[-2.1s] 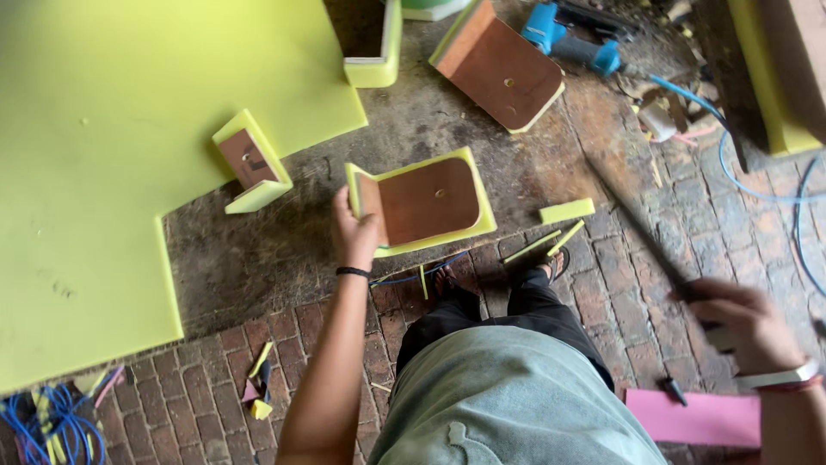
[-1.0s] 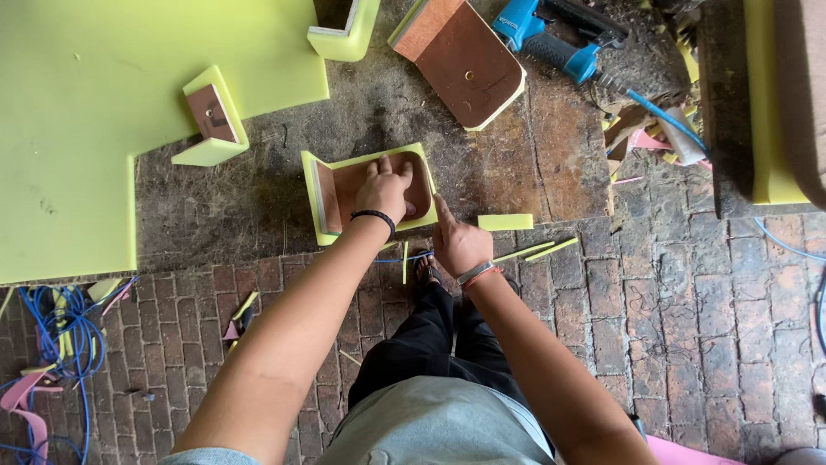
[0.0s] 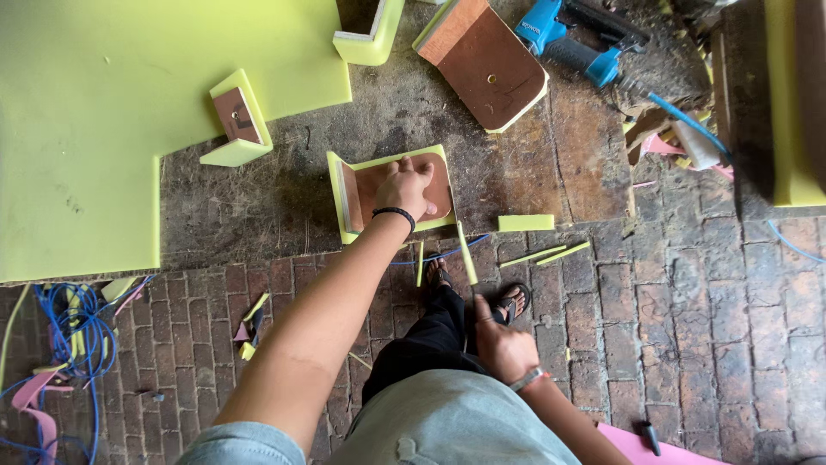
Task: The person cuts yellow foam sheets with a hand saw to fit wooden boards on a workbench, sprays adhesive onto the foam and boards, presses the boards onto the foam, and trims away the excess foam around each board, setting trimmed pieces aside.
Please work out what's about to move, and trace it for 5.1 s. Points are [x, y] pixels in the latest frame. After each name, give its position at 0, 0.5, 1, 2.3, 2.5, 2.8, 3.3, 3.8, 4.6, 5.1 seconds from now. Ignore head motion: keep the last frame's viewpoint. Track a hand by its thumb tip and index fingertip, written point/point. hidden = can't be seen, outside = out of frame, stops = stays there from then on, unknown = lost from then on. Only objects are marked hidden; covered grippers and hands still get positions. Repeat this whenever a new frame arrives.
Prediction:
hand saw with long thin blade: [470, 269] [528, 241] [405, 200] [400, 187] [428, 227] [409, 203] [410, 205] [423, 220] [480, 294] [474, 247]
large L-shaped wooden board with foam backing: [391, 191] [376, 202] [373, 221] [378, 222] [380, 224] [378, 225] [382, 226] [383, 227] [384, 228] [375, 211]
long yellow foam strip: hidden hidden hidden hidden hidden hidden hidden hidden [420, 202] [324, 260]
left hand: [429, 211]/[430, 165] [418, 244]/[432, 196] [371, 161]/[348, 148] [372, 172]/[364, 158] [371, 173]/[363, 157] [376, 162]/[356, 140] [383, 148]/[376, 151] [382, 149]/[377, 149] [381, 148]/[378, 150] [254, 232]/[257, 232]
right hand: [483, 324]/[483, 290] [536, 290]/[537, 256] [434, 246]/[423, 213] [423, 222]/[412, 192] [451, 264]/[439, 231] [430, 238]/[419, 209] [435, 244]/[425, 213] [443, 255]/[434, 226] [511, 353]/[504, 317] [485, 271]/[477, 239]

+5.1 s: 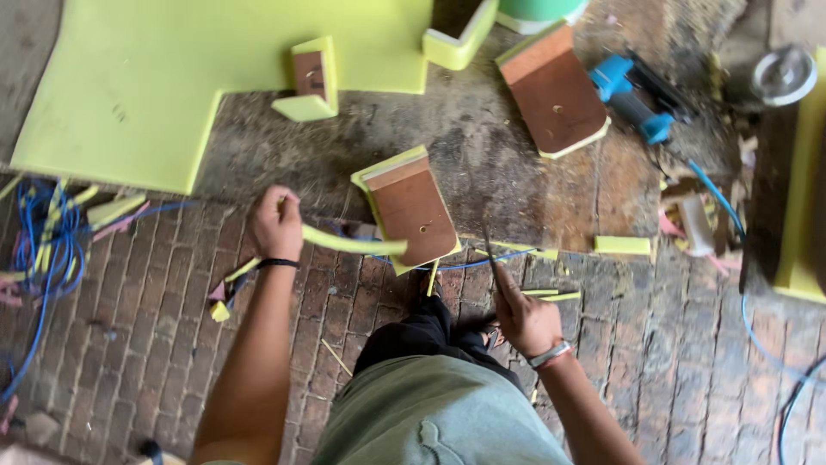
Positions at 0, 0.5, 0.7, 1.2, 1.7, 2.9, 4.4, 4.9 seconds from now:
hand saw with long thin blade: [494, 269] [398, 229] [399, 225] [409, 229] [391, 213] [417, 271] [408, 245] [510, 302]
large L-shaped wooden board with foam backing: [412, 212] [412, 212] [418, 213] [424, 218] [428, 220] [431, 224] [405, 190] [383, 176]
long yellow foam strip: hidden hidden hidden hidden hidden [302, 209] [306, 197] [324, 217]
left hand: [290, 197]/[293, 198] [359, 188]/[353, 169] [378, 181]/[377, 174] [382, 185]/[382, 181] [383, 187]/[383, 187] [365, 175]/[363, 166] [372, 170]/[364, 169] [354, 182]/[341, 163]
right hand: [498, 295]/[500, 263] [423, 280]/[414, 247] [416, 279]/[414, 245] [417, 280]/[417, 249] [404, 266]/[405, 236] [426, 309]/[426, 278] [447, 284]/[422, 254] [542, 342]/[524, 310]

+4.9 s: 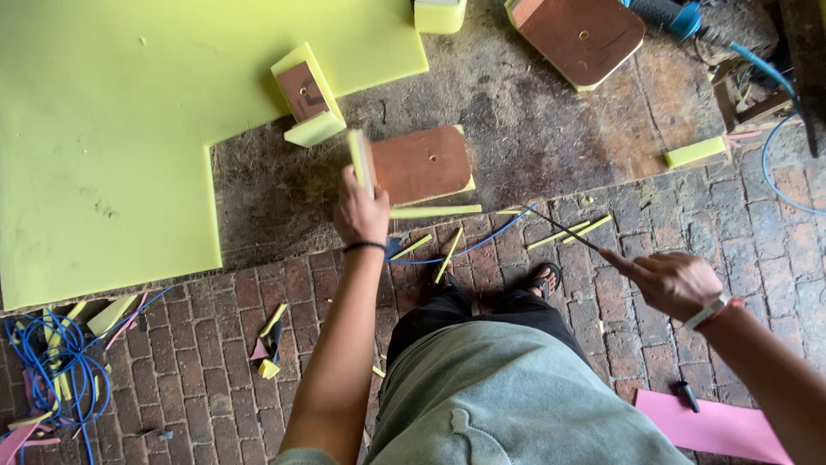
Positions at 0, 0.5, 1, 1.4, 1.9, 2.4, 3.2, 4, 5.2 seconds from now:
hand saw with long thin blade: [583, 240] [474, 202] [465, 228] [521, 217] [488, 203] [508, 229] [710, 210] [669, 138] [441, 161]
large L-shaped wooden board with foam backing: [412, 164] [402, 177] [405, 177] [409, 173] [403, 198] [397, 194] [413, 201] [464, 130] [489, 82]
small L-shaped wooden board with foam backing: [305, 96] [305, 96] [305, 96] [305, 96] [305, 96] [305, 96] [305, 96] [305, 96] [371, 196]
rectangular yellow foam offcut: [694, 152] [694, 152] [694, 152] [694, 152] [694, 152] [694, 152] [752, 161] [680, 236] [680, 236]
left hand: [380, 182]/[359, 168] [455, 184]/[455, 160] [456, 186]/[450, 165] [473, 186]/[431, 123] [454, 213]/[449, 179] [444, 210]/[445, 179] [423, 182]/[415, 154] [419, 116]/[412, 93] [309, 202]/[326, 185]
right hand: [631, 265]/[604, 241] [474, 246]/[482, 219] [463, 276]/[471, 242] [522, 270]/[531, 239] [514, 240]/[503, 212] [544, 270]/[532, 240] [664, 232]/[683, 218] [652, 174]/[660, 160] [477, 214]/[470, 182]

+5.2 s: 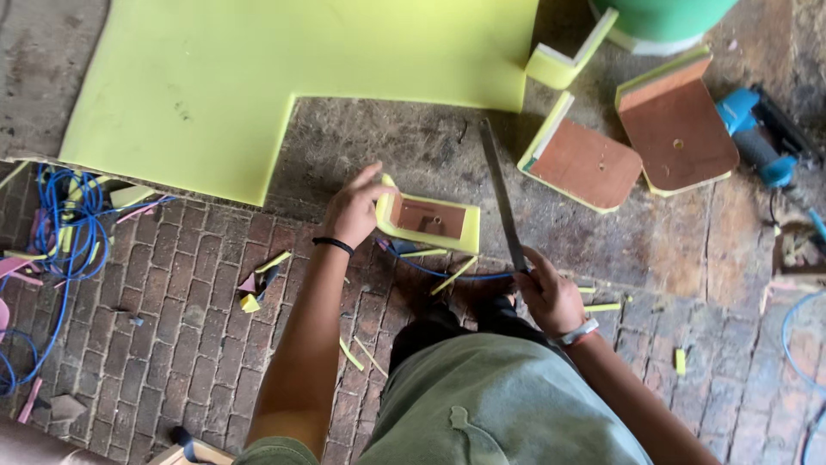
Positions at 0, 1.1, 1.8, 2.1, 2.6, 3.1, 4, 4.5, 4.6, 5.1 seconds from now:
hand saw with long thin blade: [506, 217] [463, 261] [415, 224] [405, 206] [399, 229] [393, 256] [477, 244] [447, 230] [440, 217] [459, 247]
small L-shaped wooden board with foam backing: [429, 220] [428, 227] [430, 224] [429, 223] [430, 222] [427, 225] [433, 235] stops
short yellow foam strip: hidden hidden hidden hidden hidden [390, 202] [314, 183] stops
left hand: [370, 199]/[392, 191] [447, 249]/[466, 227] [396, 185]/[385, 184] [393, 187]/[380, 192] [395, 186]/[385, 192] [391, 183]/[380, 190] [418, 202]/[411, 182] [423, 205]/[419, 196] [431, 196]/[417, 191] [420, 202]/[414, 193]
right hand: [518, 279]/[525, 247] [456, 315]/[466, 287] [418, 288]/[426, 260] [400, 260]/[410, 234] [397, 288]/[405, 263] [392, 316]/[394, 295] [498, 306]/[501, 278] [469, 274]/[464, 246] [468, 268]/[464, 241] [476, 278]/[469, 246]

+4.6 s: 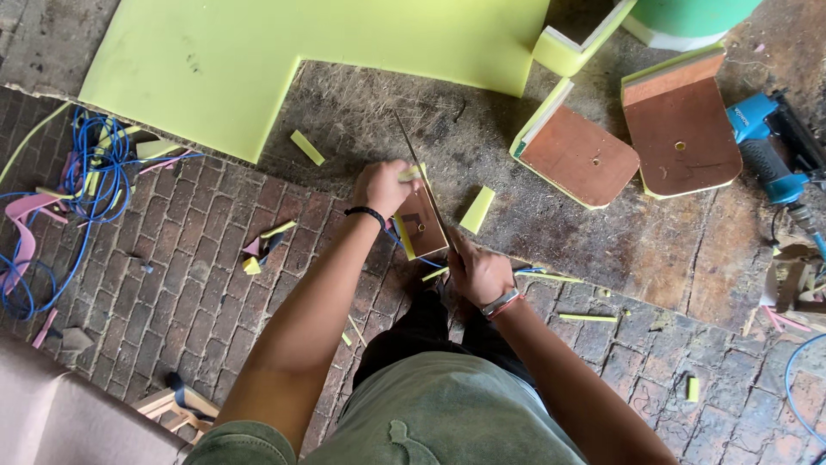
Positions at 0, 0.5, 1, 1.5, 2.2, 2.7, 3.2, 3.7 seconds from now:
hand saw with long thin blade: [430, 200] [448, 234] [445, 233] [449, 235] [460, 252] [449, 235] [462, 253] [504, 240]
tapered yellow foam offcut: [478, 209] [478, 209] [478, 209] [478, 209] [478, 209] [478, 209] [478, 209] [503, 163]
left hand: [424, 178]/[411, 172] [414, 184]/[409, 174] [414, 188]/[408, 173] [418, 186]/[409, 174] [428, 183]/[422, 177] [427, 185]/[423, 180] [427, 185]/[422, 180] [397, 121]/[396, 121]
right hand: [451, 256]/[451, 227] [460, 268]/[457, 234] [464, 272]/[457, 239] [465, 275]/[460, 242] [485, 292]/[473, 258] [475, 267]/[460, 239] [492, 287]/[475, 265] [522, 300]/[524, 271]

